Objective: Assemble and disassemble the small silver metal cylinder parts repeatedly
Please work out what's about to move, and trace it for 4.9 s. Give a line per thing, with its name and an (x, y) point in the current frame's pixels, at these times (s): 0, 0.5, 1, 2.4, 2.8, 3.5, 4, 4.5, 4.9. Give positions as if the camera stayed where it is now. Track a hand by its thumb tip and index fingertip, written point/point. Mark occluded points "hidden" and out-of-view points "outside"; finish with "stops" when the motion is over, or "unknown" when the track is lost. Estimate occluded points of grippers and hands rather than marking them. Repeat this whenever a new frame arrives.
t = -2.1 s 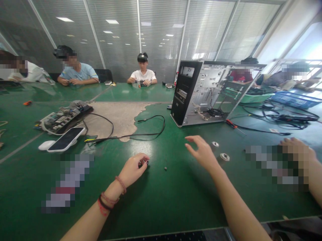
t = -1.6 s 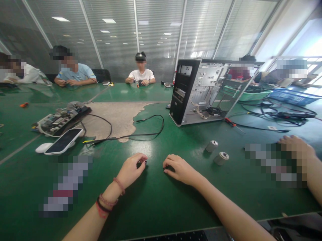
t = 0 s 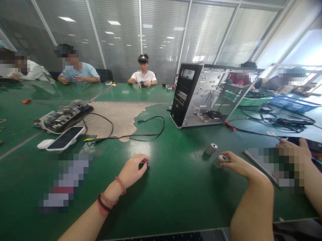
silver metal cylinder with red interior: (220, 161) (190, 155) (155, 167) (157, 166) (160, 161) (163, 162) (162, 162) (160, 164) (157, 168)
left hand: (146, 164)/(150, 164) (147, 165)/(151, 164) (149, 170)/(155, 166) (148, 167)/(154, 166) stops
right hand: (221, 164)/(220, 157) (191, 160)/(188, 153) (156, 173)/(154, 161) (158, 165)/(159, 156) (163, 158)/(161, 155) (164, 157)/(158, 162) (164, 157)/(158, 161) (161, 162)/(161, 156) (156, 175)/(157, 157)

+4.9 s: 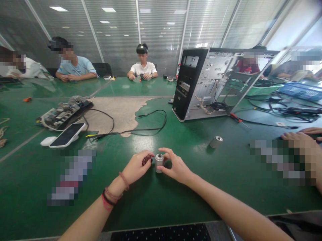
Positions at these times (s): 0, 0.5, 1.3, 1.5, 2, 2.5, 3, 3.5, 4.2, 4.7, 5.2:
silver metal cylinder with red interior: (159, 163) (158, 161) (158, 162) (158, 162) (159, 162) (159, 161) (158, 162) (158, 163) (162, 157) (227, 154) (221, 156)
small metal insert: (159, 156) (158, 159) (158, 159) (159, 158) (167, 154) (167, 163) hidden hidden hidden (166, 164) (166, 164)
left hand: (151, 160)/(156, 158) (150, 162)/(157, 160) (159, 167)/(161, 160) (159, 166)/(160, 160) (159, 167)/(160, 161) (158, 170)/(159, 161) (158, 172)/(159, 159) (150, 168)/(155, 162) (149, 162)/(152, 163) stops
right hand: (159, 169)/(159, 151) (159, 168)/(157, 151) (162, 160)/(158, 158) (161, 160)/(157, 159) (169, 156)/(167, 156) (170, 163)/(166, 164) (163, 167)/(159, 153) (158, 169)/(155, 156) (162, 162)/(161, 153) (224, 154)/(229, 150) (226, 151)/(236, 142)

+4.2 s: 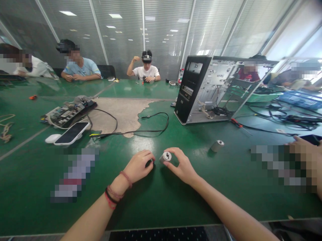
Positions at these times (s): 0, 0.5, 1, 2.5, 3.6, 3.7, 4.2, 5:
silver metal cylinder: (218, 146) (218, 146) (218, 146) (218, 146) (218, 145) (217, 145) (202, 136) (161, 161)
silver metal cylinder with red interior: (166, 157) (228, 157) (224, 159) stops
small metal insert: hidden (169, 165) (169, 165) (228, 154) hidden hidden hidden (228, 155)
left hand: (152, 162)/(155, 163) (152, 163)/(155, 164) (152, 163)/(155, 164) (152, 162)/(156, 163) (151, 164)/(156, 164) (151, 164)/(156, 165) (152, 164)/(156, 165) (158, 167)/(159, 160)
right hand: (165, 162)/(165, 153) (226, 157)/(231, 154) (228, 154)/(238, 145) (230, 155)/(229, 154) (215, 146)/(217, 141) (215, 146)/(217, 142) (201, 138)/(202, 133) (160, 168)/(159, 157)

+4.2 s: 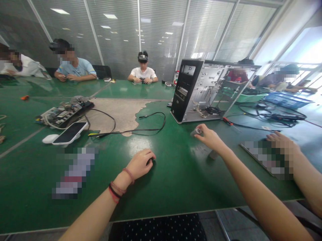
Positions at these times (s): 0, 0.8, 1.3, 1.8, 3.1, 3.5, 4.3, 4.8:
silver metal cylinder: (196, 133) (159, 156) (159, 156) (159, 155) (166, 155) (167, 152) (166, 155) (163, 157)
left hand: (151, 160)/(155, 161) (157, 162)/(158, 156) (157, 160)/(159, 152) (157, 160)/(159, 153) (156, 154)/(157, 157) stops
right hand: (196, 135)/(197, 130) (159, 162)/(158, 153) (160, 161)/(158, 150) (160, 161)/(158, 154) (167, 149)/(162, 153) (169, 147)/(165, 150) (168, 148)/(166, 151) (165, 152)/(167, 149)

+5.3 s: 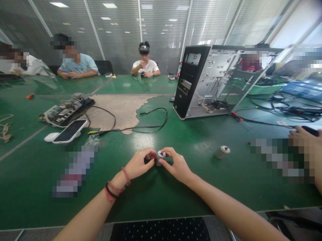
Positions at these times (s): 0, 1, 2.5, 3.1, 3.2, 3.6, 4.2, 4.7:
small metal insert: hidden hidden (158, 159) (163, 152) (166, 151) (164, 164) hidden hidden
left hand: (155, 160)/(158, 158) (156, 166)/(159, 157) (157, 167)/(157, 161) (157, 167)/(157, 161) (157, 167)/(158, 160) (152, 155)/(155, 157) stops
right hand: (161, 161)/(161, 154) (158, 167)/(158, 153) (160, 160)/(158, 159) (166, 153)/(164, 153) (167, 152)/(165, 153) (165, 165)/(163, 164) (159, 173)/(155, 156) (158, 168)/(155, 157)

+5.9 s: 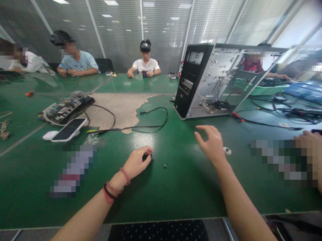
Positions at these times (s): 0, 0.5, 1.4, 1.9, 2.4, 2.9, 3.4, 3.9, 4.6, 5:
silver metal cylinder with red interior: (226, 151) (226, 151) (226, 151) (226, 151) (227, 152) (216, 150) (174, 153) (159, 160) stops
small metal insert: (165, 165) (165, 164) (215, 136) stops
right hand: (197, 134)/(196, 129) (167, 164)/(166, 164) (216, 136)/(215, 136) (221, 143)/(222, 142) (221, 153)/(225, 151) (212, 152)/(213, 148) (175, 158)/(172, 150) (160, 166)/(156, 156) stops

